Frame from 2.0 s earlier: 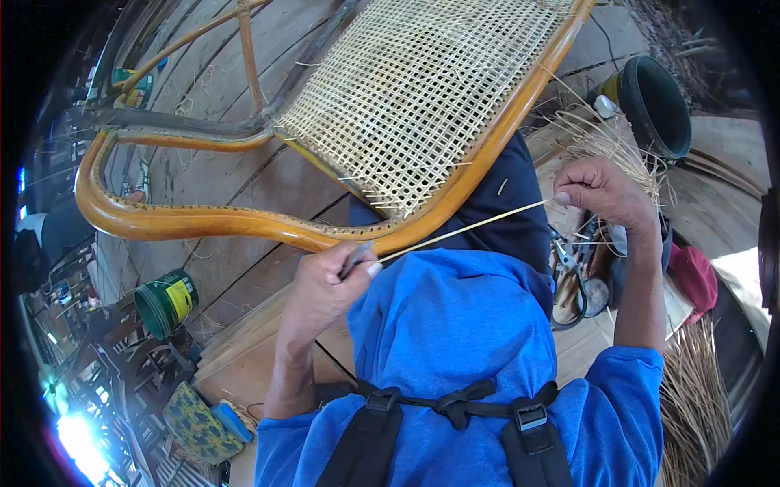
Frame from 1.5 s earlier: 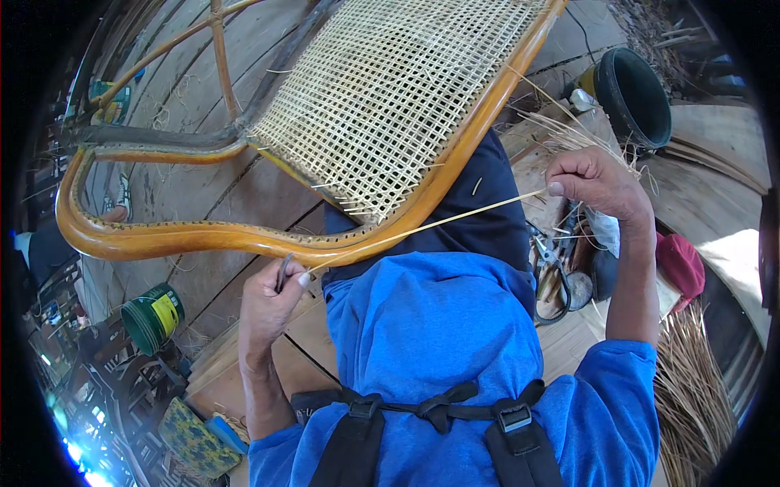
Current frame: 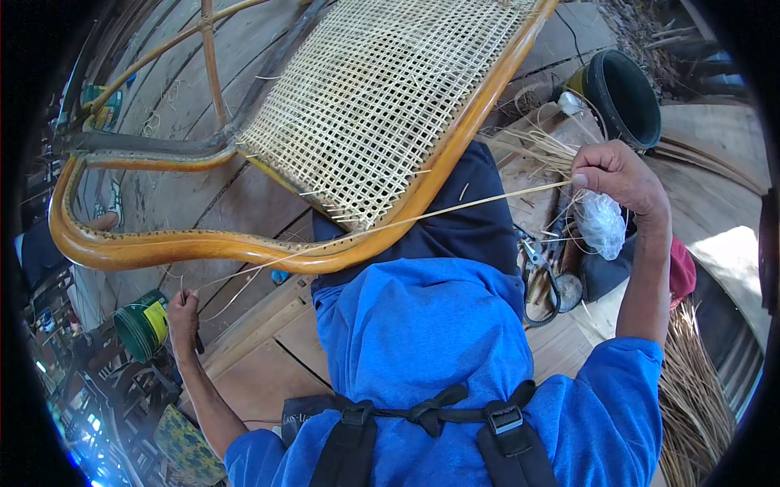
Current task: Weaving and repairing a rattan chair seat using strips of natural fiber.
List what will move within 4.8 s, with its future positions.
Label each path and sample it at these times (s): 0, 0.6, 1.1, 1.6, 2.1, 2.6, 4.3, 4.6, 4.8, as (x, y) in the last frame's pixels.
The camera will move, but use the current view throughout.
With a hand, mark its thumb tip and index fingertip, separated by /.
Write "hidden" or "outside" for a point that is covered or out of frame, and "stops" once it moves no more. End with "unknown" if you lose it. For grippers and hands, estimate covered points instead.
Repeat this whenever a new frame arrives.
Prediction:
long thin rattan strip: (378, 229) (376, 231) (354, 301) (354, 265) (403, 230) (388, 228) (449, 186) (529, 124) (586, 181)
small knife with black handle: (190, 319) (177, 324) (175, 292) (334, 277) (245, 275) (234, 285) (192, 285) (419, 231) (520, 199)
left hand: (193, 292)/(195, 300) (177, 301)/(181, 311) (177, 290)/(174, 282) (349, 271)/(341, 265) (269, 273)/(268, 280) (251, 273)/(254, 278) (198, 288)/(196, 287) (423, 238)/(420, 234) (528, 209)/(511, 223)
right hand: (574, 183)/(580, 190) (579, 179)/(585, 186) (459, 209)/(467, 199) (376, 270)/(389, 261) (546, 198)/(552, 203) (538, 191)/(547, 201) (716, 140)/(715, 131) (716, 163)/(719, 154) (540, 191)/(524, 183)

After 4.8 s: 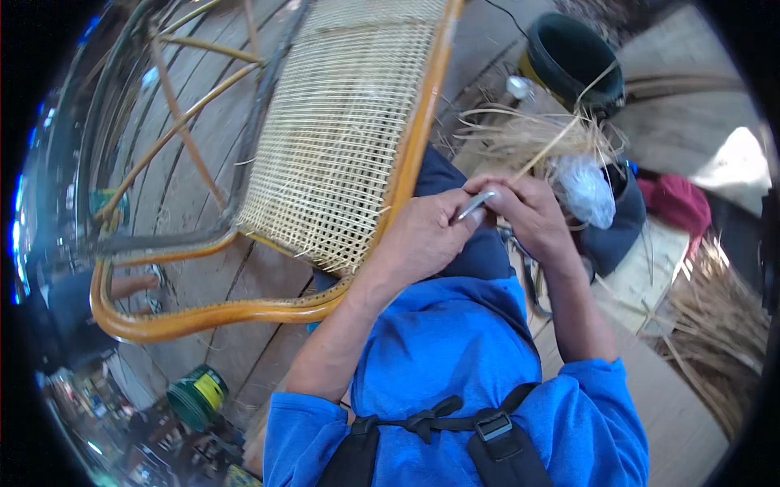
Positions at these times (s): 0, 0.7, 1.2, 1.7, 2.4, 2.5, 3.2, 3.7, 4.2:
long thin rattan strip: (530, 164) (504, 222) (458, 242) (439, 272) (407, 257) (392, 234) (363, 160) (476, 167) (461, 171)
small knife with black handle: (470, 207) (446, 244) (344, 284) (274, 338) (373, 276) (354, 253) (260, 216) (422, 202) (410, 250)
left hand: (479, 214)/(471, 231) (459, 258)/(456, 264) (357, 294)/(353, 299) (282, 350)/(279, 357) (376, 284)/(373, 295) (354, 262)/(346, 270) (261, 227)/(255, 229) (441, 210)/(439, 216) (438, 233)/(436, 237)
right hand: (485, 193)/(471, 191) (474, 243)/(466, 247) (568, 180)/(568, 180) (590, 180)/(590, 184) (425, 231)/(415, 232) (433, 199)/(425, 202) (476, 111)/(471, 112) (593, 208)/(591, 223) (553, 277)/(560, 266)

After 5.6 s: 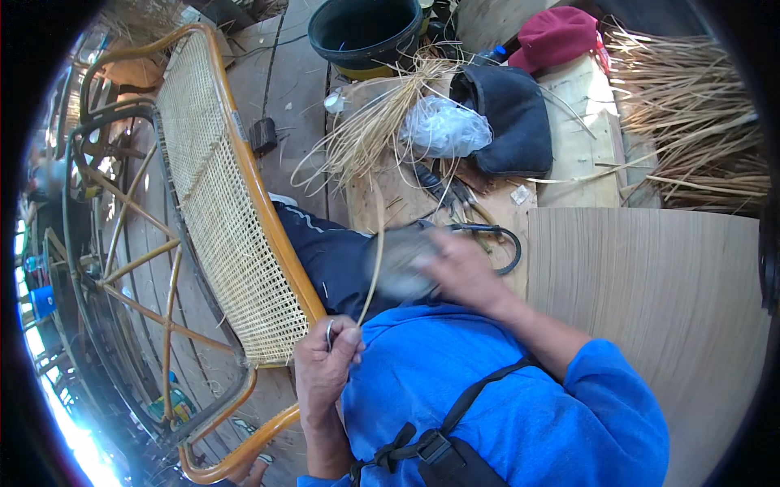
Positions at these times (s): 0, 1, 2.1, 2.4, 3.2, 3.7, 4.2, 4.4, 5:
long thin rattan strip: (380, 250) (331, 234) (335, 240) (329, 237) (302, 243) (294, 260) (253, 271) (303, 387) (276, 452)
small knife with black handle: (330, 338) (343, 347) (348, 346) (346, 346) (333, 336) (296, 321) (238, 418) (223, 447) (174, 424)
round metal sizing disc: (402, 264) (328, 282) (328, 282) (328, 282) (328, 282) (292, 237) (253, 35) (152, 276) (134, 387)
left hand: (347, 322)/(351, 333) (332, 305)/(338, 314) (335, 302)/(337, 312) (334, 304)/(334, 314) (316, 296)/(324, 302) (301, 315)/(301, 306) outside (225, 456)/(230, 456) (162, 425)/(185, 417)
right hand: (419, 263)/(421, 242) (511, 206)/(514, 201) (505, 226)/(504, 217) (508, 228)/(506, 215) (316, 265)/(296, 256) (293, 245)/(300, 241) (248, 29)/(262, 31) (148, 268)/(151, 262) (122, 371)/(119, 357)

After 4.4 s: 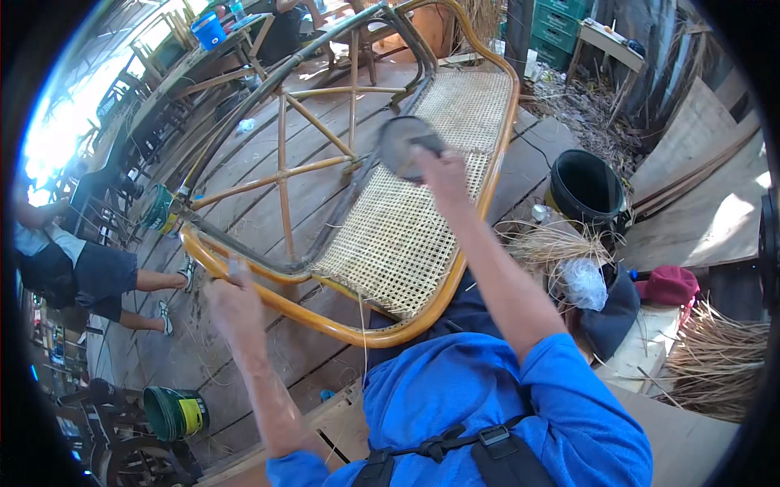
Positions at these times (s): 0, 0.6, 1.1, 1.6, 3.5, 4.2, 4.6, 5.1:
long thin rattan strip: (362, 323) (317, 328) (371, 439) (278, 372) (219, 217) (216, 298) (243, 365) (236, 164)
small knife with black handle: (235, 274) (296, 206) (148, 371) (112, 442) (140, 363) hidden hidden hidden
round metal sizing disc: (411, 149) (302, 153) hidden hidden (410, 19) (361, 52) (204, 171) (343, 71)
left hand: (229, 279)/(224, 286) (299, 192)/(304, 218) (160, 455)/(160, 459) (113, 430)/(122, 439) (157, 363)/(155, 360) (136, 310)/(130, 309) (204, 197)/(201, 207) (165, 244)/(165, 242)
right hand: (426, 145)/(422, 145) (327, 135)/(334, 130) (552, 129)/(561, 127) (526, 133)/(522, 128) (422, 8)/outside (378, 50)/(363, 39) (229, 150)/(218, 142) (370, 58)/(367, 49)

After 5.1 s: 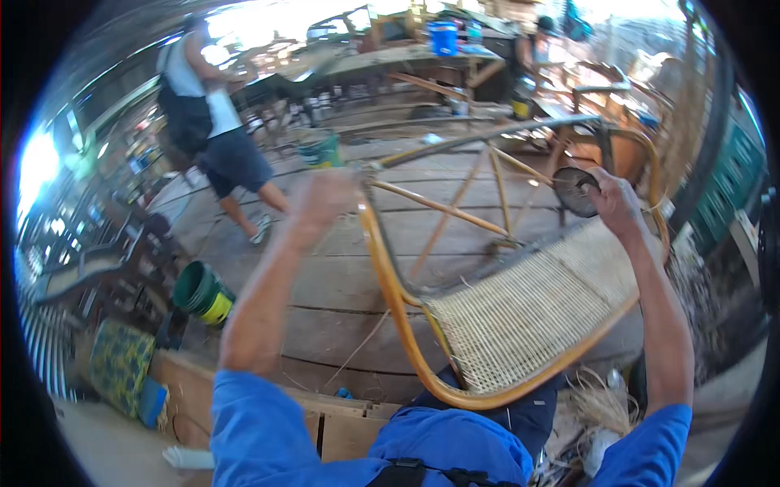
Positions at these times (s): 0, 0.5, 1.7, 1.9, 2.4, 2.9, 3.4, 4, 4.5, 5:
long thin rattan strip: (457, 192) hidden hidden hidden hidden hidden (458, 403) (505, 434) (534, 452) (546, 442)
small knife with black handle: hidden hidden (372, 335) (372, 336) (374, 339) (377, 345) (439, 411) (600, 458) (585, 447) (599, 416)
round metal sizing disc: (578, 191) (605, 434) outside stops
clear plastic bag of pegs: hidden hidden (602, 458) (602, 458) (602, 458) (602, 458) (602, 458) (603, 461) (598, 452) (599, 441)
left hand: (347, 196)/(346, 193) (255, 323)/(258, 325) (389, 298)/(391, 305) (389, 298)/(390, 305) (389, 299)/(390, 306) (392, 303)/(393, 310) (451, 391)/(448, 400) (600, 462)/(599, 456) (587, 454)/(579, 454) (604, 422)/(600, 423)
right hand: (596, 190)/(596, 180) (606, 440)/(612, 432) outside (553, 486)/outside outside (535, 480)/(535, 485) (535, 480)/(537, 481) outside (578, 464)/(576, 463) (593, 454)/(589, 454)

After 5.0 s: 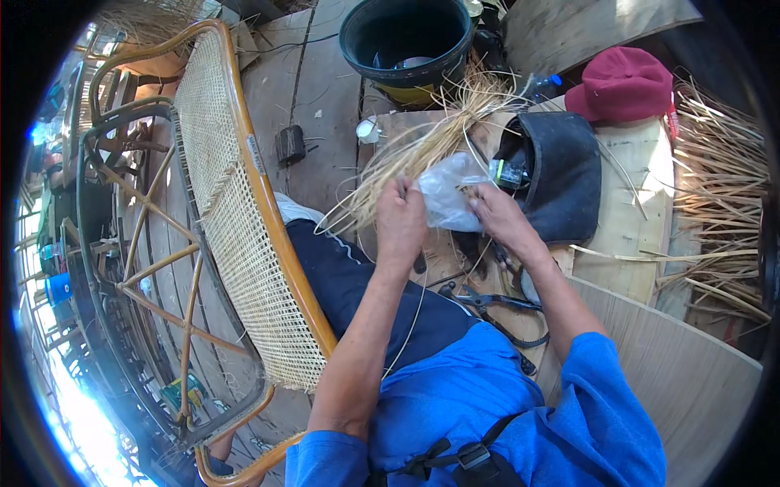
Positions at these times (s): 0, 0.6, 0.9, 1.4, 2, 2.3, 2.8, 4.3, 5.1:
long thin rattan strip: (417, 314) (423, 331) (429, 317) (392, 346) (351, 398) (318, 427) (333, 423) (324, 418) (404, 348)
small knife with black handle: (405, 195) (432, 233) (436, 208) (389, 287) (317, 406) (273, 444) (304, 437) (296, 427) (320, 392)
large black-handled scissors: (497, 309) (497, 309) (497, 309) (497, 309) (497, 309) (497, 309) (514, 324) (494, 349) (494, 349)
left hand: (417, 185)/(419, 189) (454, 222)/(466, 224) (445, 211)/(451, 200) (402, 257)/(416, 250) (284, 362)/(308, 358) (223, 421)/(239, 409) (264, 410)/(285, 402) (256, 406)/(271, 403) (328, 392)/(336, 380)
right hand: (475, 198)/(474, 198) (486, 156)/(488, 155) (492, 237)/(496, 232) (485, 224)/(495, 224) (511, 184)/(511, 178) (482, 263)/(487, 255) (472, 281)/(483, 277) (488, 198)/(486, 191) (431, 278)/(435, 265)

